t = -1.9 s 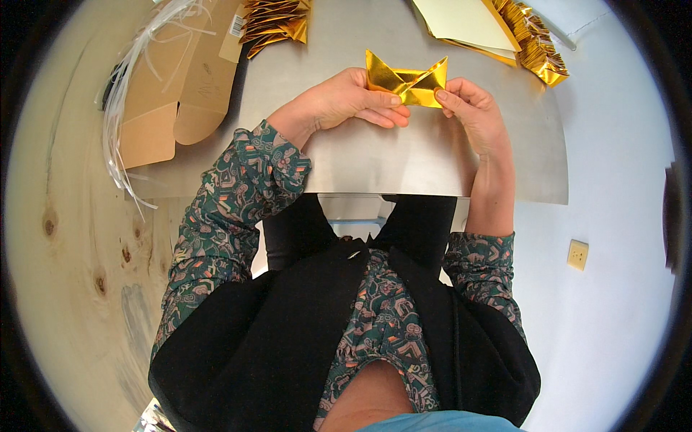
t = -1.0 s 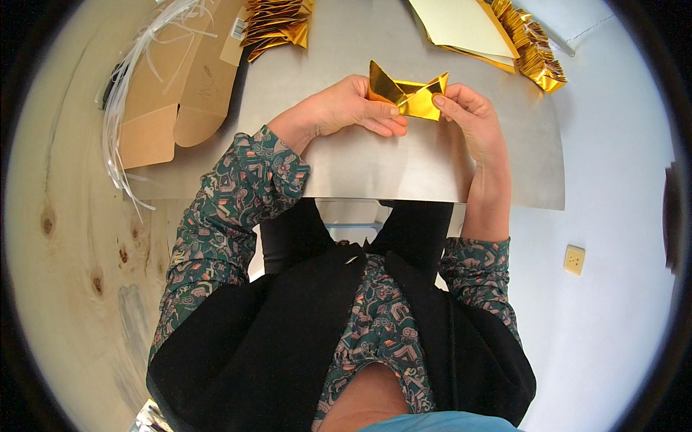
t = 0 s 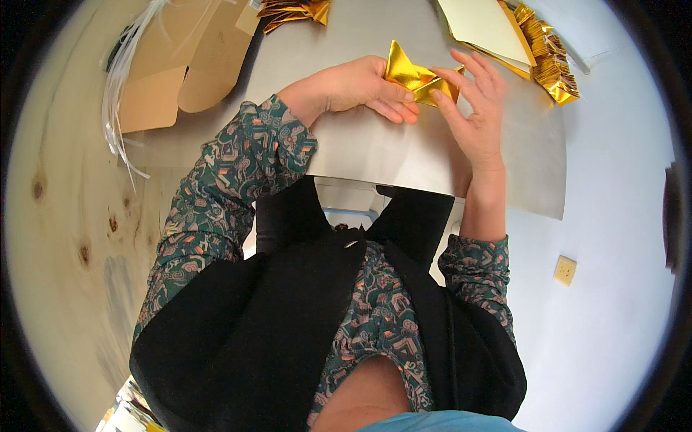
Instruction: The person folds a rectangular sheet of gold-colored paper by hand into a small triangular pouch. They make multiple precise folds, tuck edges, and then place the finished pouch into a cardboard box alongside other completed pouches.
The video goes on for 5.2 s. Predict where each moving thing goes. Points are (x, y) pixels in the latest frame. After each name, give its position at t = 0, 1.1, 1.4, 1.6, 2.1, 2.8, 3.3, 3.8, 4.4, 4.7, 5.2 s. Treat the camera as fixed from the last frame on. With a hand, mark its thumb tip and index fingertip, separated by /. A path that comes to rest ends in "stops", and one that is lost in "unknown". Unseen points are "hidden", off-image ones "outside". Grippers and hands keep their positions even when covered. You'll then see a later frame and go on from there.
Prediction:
folded gold paper pouch: (419, 81) (426, 81) (427, 71) (430, 67) (432, 73) (426, 75) (424, 78) (414, 56) (414, 57) (414, 58) (418, 65)
left hand: (415, 96)/(419, 96) (418, 65)/(413, 91) (415, 55)/(415, 78) (413, 54)/(416, 75) (420, 72)/(417, 89) (421, 73)/(415, 85) (422, 93)/(427, 83) (424, 83)/(426, 76) (429, 87)/(435, 84) (430, 90)/(435, 88) (429, 95)/(436, 93)
right hand: (439, 93)/(440, 74) (429, 96)/(441, 94) (440, 88)/(449, 90) (449, 85)/(456, 88) (442, 87)/(449, 89) (428, 95)/(429, 87) (470, 75)/(459, 61) (439, 81)/(434, 80) (434, 81)/(433, 85) (436, 80)/(436, 86) (445, 81)/(448, 97)

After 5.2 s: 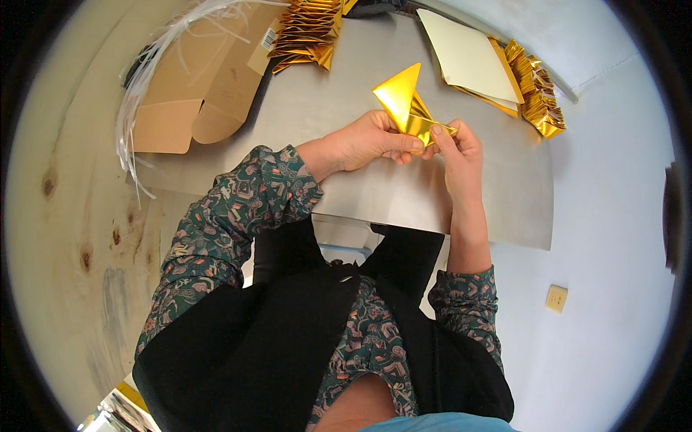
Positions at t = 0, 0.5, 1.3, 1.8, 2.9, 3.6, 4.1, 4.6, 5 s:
left hand: (420, 140)/(427, 138) (423, 140)/(427, 141) (397, 92)/(407, 98) (398, 116)/(411, 123) (421, 127)/(423, 125) (421, 124)/(422, 126) (422, 124)/(422, 131) (426, 128)/(427, 132) (422, 136)/(425, 134)
right hand: (434, 126)/(438, 140) (453, 120)/(450, 141) (432, 130)/(430, 121) (447, 120)/(440, 116) (438, 126)/(440, 109) (433, 130)/(434, 116) (429, 130)/(429, 126) (438, 127)/(435, 139) (442, 123)/(435, 124)

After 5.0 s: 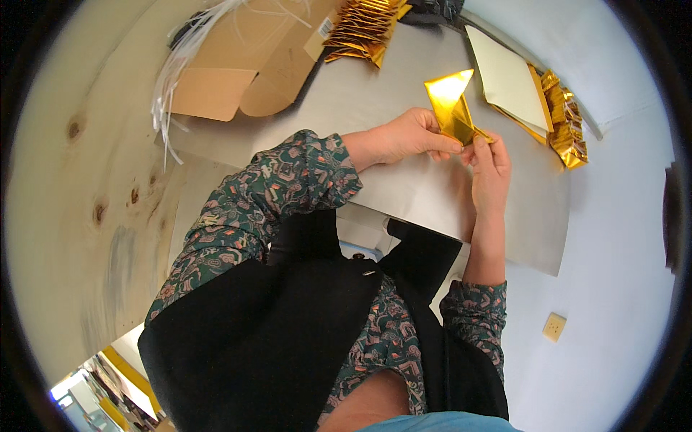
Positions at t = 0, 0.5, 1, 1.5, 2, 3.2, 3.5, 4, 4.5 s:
folded gold paper pouch: (455, 111) (420, 119) (393, 88) (392, 107) (394, 97) (398, 82) stops
folded gold paper pouch: (353, 55) (353, 55) (361, 50) (389, 90) (405, 78) (402, 65) stops
left hand: (458, 146)/(460, 145) (364, 77)/(359, 68) (380, 67)/(381, 59) (401, 81)/(397, 76) (410, 64)/(411, 60) (382, 63)/(372, 72) (379, 60)/(371, 71) stops
right hand: (478, 137)/(471, 137) (443, 134)/(444, 123) (420, 96)/(420, 84) (418, 107)/(418, 98) (418, 98)/(418, 93) (425, 78)/(426, 81) (433, 77)/(429, 78) stops

